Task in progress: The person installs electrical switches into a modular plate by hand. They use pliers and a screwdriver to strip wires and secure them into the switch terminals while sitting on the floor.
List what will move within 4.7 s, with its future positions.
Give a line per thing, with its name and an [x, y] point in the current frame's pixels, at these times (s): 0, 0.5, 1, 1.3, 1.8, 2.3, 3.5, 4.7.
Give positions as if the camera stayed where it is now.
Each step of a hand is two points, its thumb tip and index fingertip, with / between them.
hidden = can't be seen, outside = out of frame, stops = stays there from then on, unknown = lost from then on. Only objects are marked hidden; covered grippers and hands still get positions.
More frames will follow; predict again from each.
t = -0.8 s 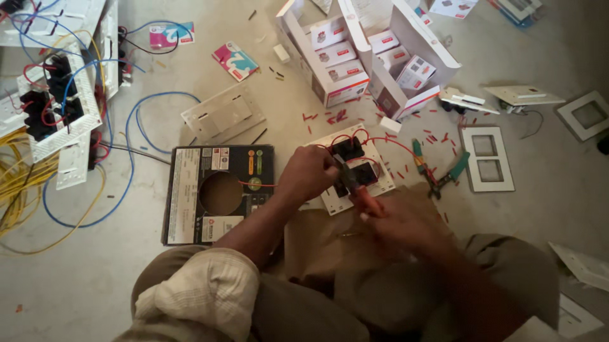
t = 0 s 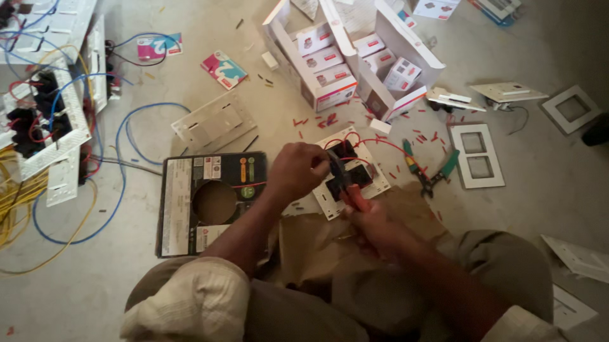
red-handled pliers: [351, 189] [351, 188] [352, 189] [354, 188] [353, 189] [352, 189] [425, 171] [372, 177]
white switch plate with black modules and red wiring: [349, 171] [349, 171] [349, 171] [349, 171] [349, 171] [349, 171] [349, 171] [322, 168]
long red wire: [255, 184] [257, 180] [258, 179] [256, 178] [258, 178] [259, 179] [207, 207] [207, 207]
left hand: [326, 163]/[326, 161] [326, 166]/[325, 166] [325, 164]/[326, 163] [327, 163]/[326, 160] [329, 164]/[326, 164] [329, 163]/[328, 163] [350, 172]/[351, 163] [343, 154]/[345, 156]
right hand: [344, 212]/[348, 213] [346, 208]/[339, 207] [348, 210]/[344, 212] [348, 207]/[344, 206] [347, 208]/[338, 204] [346, 208]/[340, 207] [421, 190]/[425, 188] [369, 199]/[362, 194]

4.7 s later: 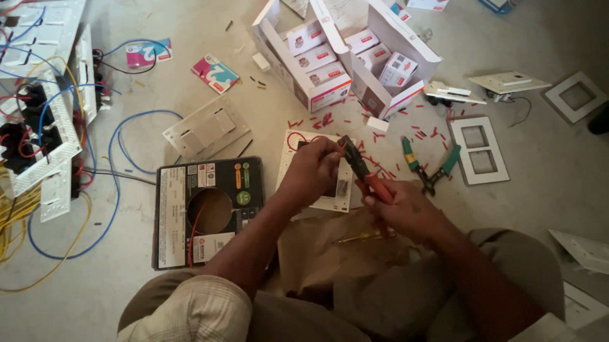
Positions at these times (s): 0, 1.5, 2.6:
white switch plate with black modules and red wiring: [317, 171] [315, 169] [304, 177]
left hand: [337, 155]/[340, 157] [334, 163]/[340, 166] [357, 178]/[328, 181]
right hand: [366, 201]/[359, 196] [366, 195]/[375, 191] [363, 197]/[360, 213]

